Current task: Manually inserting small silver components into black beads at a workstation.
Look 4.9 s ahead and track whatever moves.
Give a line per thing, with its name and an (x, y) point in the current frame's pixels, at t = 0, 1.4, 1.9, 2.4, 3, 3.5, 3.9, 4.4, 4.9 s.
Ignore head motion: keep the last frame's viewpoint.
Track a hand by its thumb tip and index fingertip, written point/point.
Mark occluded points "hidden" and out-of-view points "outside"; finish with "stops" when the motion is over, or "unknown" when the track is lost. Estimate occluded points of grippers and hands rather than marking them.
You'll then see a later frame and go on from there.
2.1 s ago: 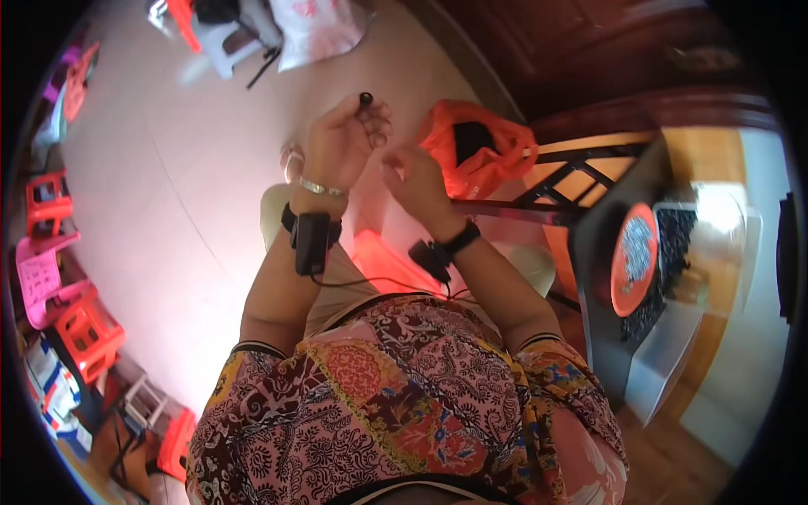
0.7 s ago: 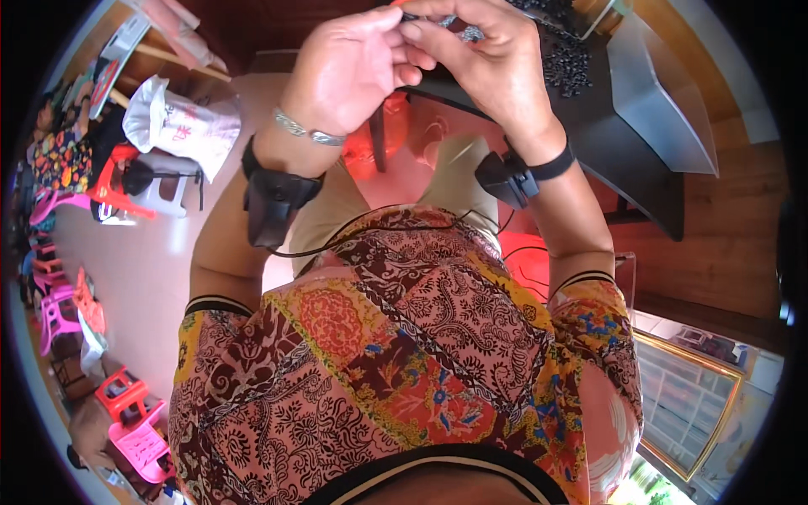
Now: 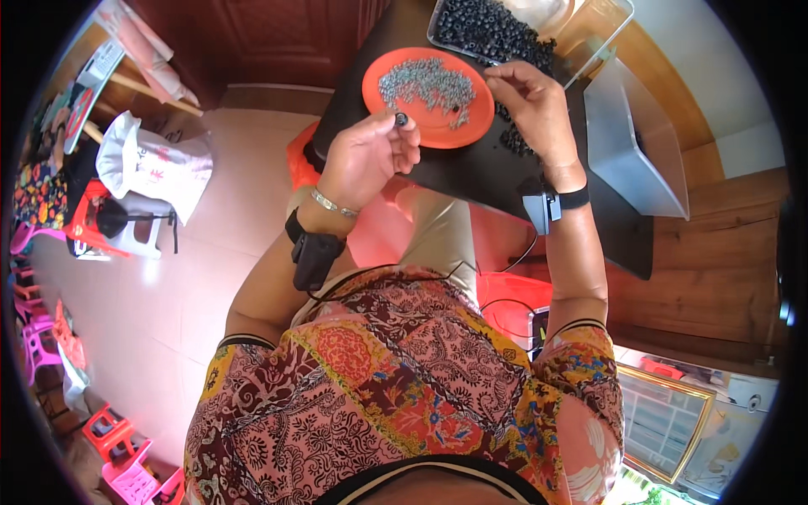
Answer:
black bead: (401, 120) (407, 120) (400, 120) (403, 119) (407, 118) (412, 120) (419, 110) (442, 92) (452, 92)
small black bead cap: (456, 109) (456, 109) (456, 109) (456, 109) (455, 100) (454, 92) (456, 83) (467, 75) (452, 83)
left hand: (388, 116)/(406, 128) (395, 117)/(411, 125) (387, 117)/(405, 125) (390, 116)/(406, 125) (395, 114)/(411, 124) (398, 114)/(414, 127) (403, 102)/(421, 119) (428, 87)/(448, 103) (441, 84)/(457, 99)
right hand: (495, 81)/(492, 74) (485, 62)/(482, 54) (531, 69)/(528, 62) (474, 99)/(475, 91) (467, 98)/(464, 94) (461, 94)/(457, 89) (462, 85)/(450, 79) (474, 78)/(463, 68) (462, 88)/(451, 77)

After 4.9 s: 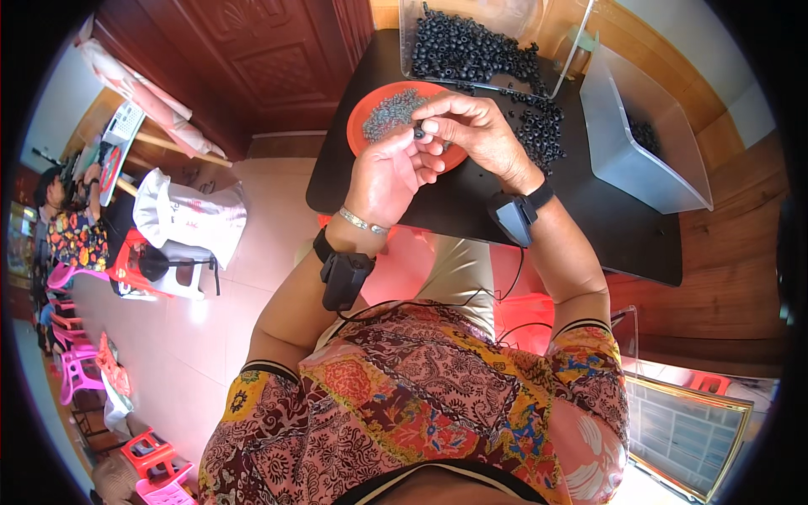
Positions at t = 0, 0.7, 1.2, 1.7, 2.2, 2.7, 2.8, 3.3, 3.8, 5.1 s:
black bead: (419, 133) (417, 135) (410, 134) (408, 137) (413, 137) (412, 143) (411, 145) (408, 146) (404, 154) (409, 133)
small black bead cap: (418, 124) (416, 126) (409, 126) (407, 130) (411, 130) (409, 138) (408, 140) (405, 141) (401, 150) (408, 129)
left hand: (407, 127)/(426, 138) (403, 128)/(422, 140) (394, 128)/(420, 127) (393, 130)/(417, 129) (395, 134)/(422, 133) (393, 137)/(418, 130) (392, 140)/(416, 131) (392, 144)/(420, 129) (386, 148)/(415, 145) (395, 126)/(423, 123)
right hand: (428, 126)/(416, 117) (425, 127)/(414, 120) (416, 151)/(406, 122) (412, 149)/(406, 124) (414, 152)/(410, 123) (416, 161)/(405, 131) (416, 161)/(404, 133) (412, 164)/(403, 136) (414, 151)/(400, 141) (408, 148)/(405, 120)

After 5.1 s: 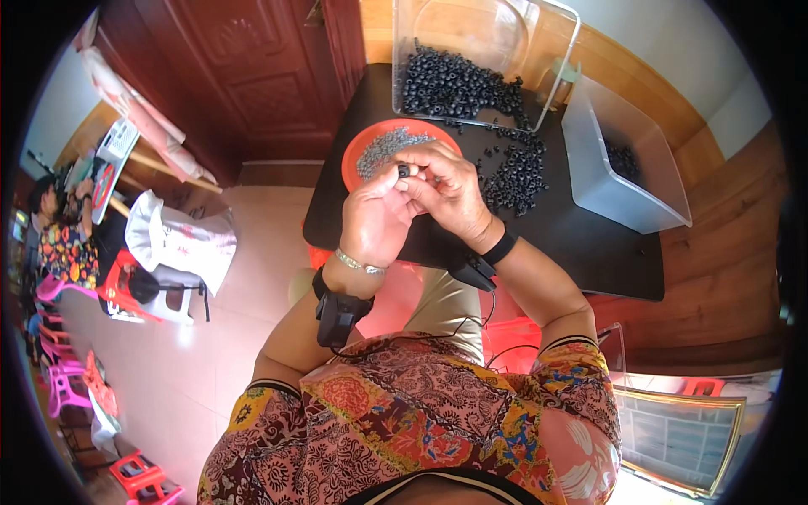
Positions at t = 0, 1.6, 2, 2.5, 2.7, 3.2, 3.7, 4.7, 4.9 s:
left hand: (391, 164)/(417, 161) (293, 181)/(288, 182) (293, 181)/(287, 183) (297, 176)/(291, 178) (299, 176)/(293, 175) (290, 187)/(288, 187) (304, 187)/(306, 182) (349, 217)/(357, 218) (345, 215)/(354, 215)
right hand: (402, 184)/(401, 158) (628, 149)/(629, 144) (621, 145)/(622, 142) (608, 144)/(610, 139) (609, 146)/(611, 141) (612, 151)/(613, 145) (586, 146)/(586, 139) (517, 141)/(517, 141) (513, 144)/(514, 141)

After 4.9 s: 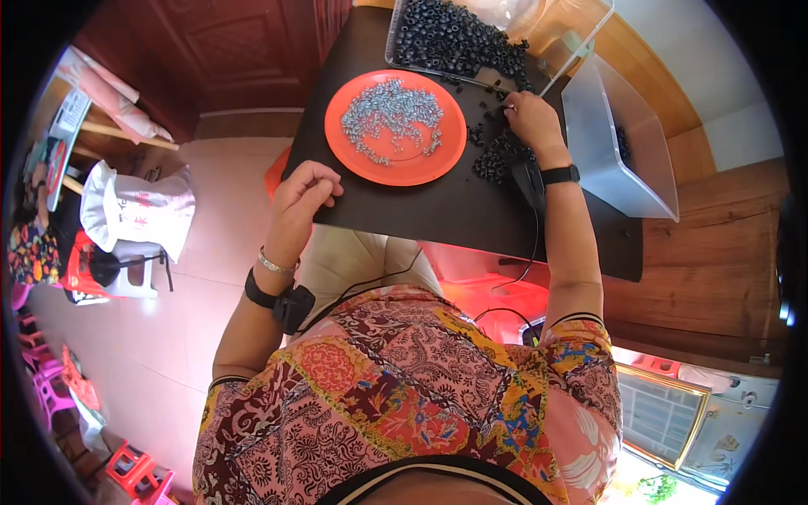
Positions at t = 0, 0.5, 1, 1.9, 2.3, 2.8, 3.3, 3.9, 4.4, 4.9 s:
black bead: (508, 106) (486, 90) (462, 84) (446, 100) (444, 97) (418, 73) (395, 53) (428, 76) (421, 73) (404, 61)
left hand: (327, 183)/(336, 183) (346, 162)/(357, 167) (422, 92)/(438, 105) (436, 92)/(447, 105) (437, 88)/(439, 107) (376, 47)/(388, 55) (382, 50)/(398, 58) (416, 68)/(429, 81) (410, 66)/(429, 78) (389, 58)/(410, 67)
right hand: (509, 109)/(508, 105) (489, 96)/(490, 84) (466, 95)/(465, 70) (452, 106)/(451, 92) (455, 101)/(451, 95) (446, 100)/(443, 83) (408, 138)/(405, 132) (435, 67)/(434, 63) (431, 73)/(429, 66) (452, 89)/(446, 80)

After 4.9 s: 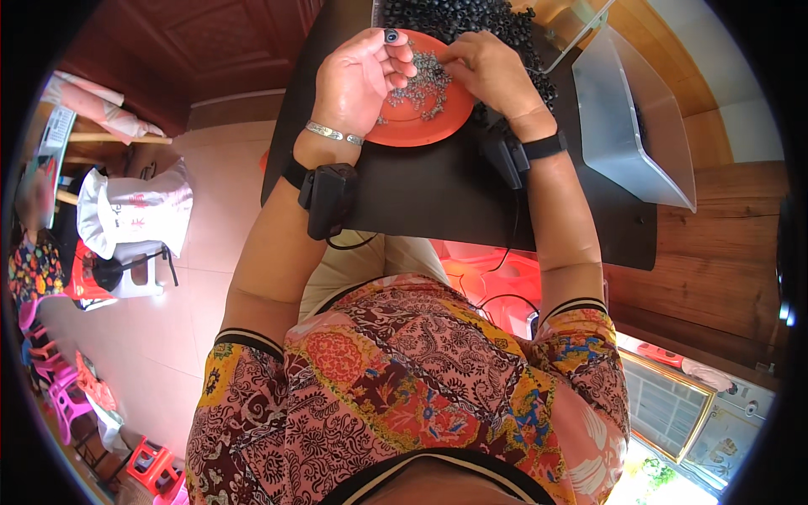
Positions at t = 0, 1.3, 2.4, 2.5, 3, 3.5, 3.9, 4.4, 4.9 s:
black bead: (391, 35) (408, 53) (415, 53) (417, 54) (406, 50) (410, 50) (416, 53) (395, 56) hidden
small black bead cap: hidden (430, 41) (427, 39) (422, 43) (408, 44) (411, 45) (422, 53) hidden hidden
left hand: (373, 33)/(399, 41) (392, 43)/(417, 55) (396, 44)/(424, 58) (398, 45)/(423, 59) (390, 42)/(416, 46) (396, 43)/(417, 43) (398, 49)/(422, 46) (383, 49)/(413, 46) (376, 39)/(402, 52)
right hand: (451, 63)/(444, 53) (439, 46)/(427, 33) (438, 42)/(422, 35) (435, 44)/(420, 37) (415, 63)/(413, 42) (410, 65)/(416, 39) (418, 64)/(420, 39) (404, 69)/(402, 50) (639, 31)/(654, 25)

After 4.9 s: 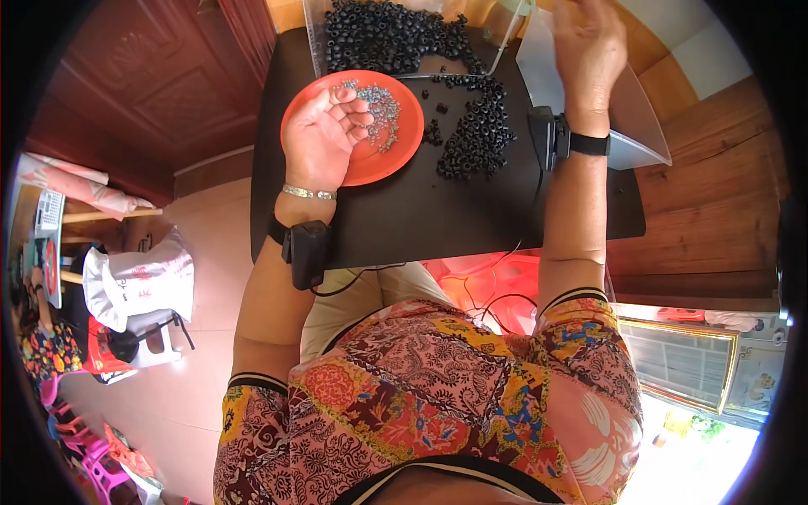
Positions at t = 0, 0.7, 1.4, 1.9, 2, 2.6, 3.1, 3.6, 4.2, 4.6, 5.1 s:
black bead: hidden hidden hidden (353, 99) (349, 97) (357, 97) (354, 95) (349, 92) (323, 90) (342, 95) (361, 101)
left hand: (320, 91)/(346, 96) (331, 91)/(356, 100) (350, 96)/(376, 101) (339, 98)/(361, 94) (335, 95)/(356, 92) (341, 96)/(362, 95) (338, 96)/(363, 91) (334, 91)/(353, 93) (311, 94)/(332, 94) (328, 96)/(350, 101) (346, 99)/(366, 104)
right hand: (559, 5)/outside (491, 90)/(494, 89) (398, 87)/(376, 53) (360, 111)/(345, 74) (361, 111)/(347, 80) (363, 105)/(355, 88) (366, 101)/(360, 86) (364, 98)/(358, 83) (379, 136)/(369, 134) (377, 83)/(367, 83) (367, 86)/(356, 88)

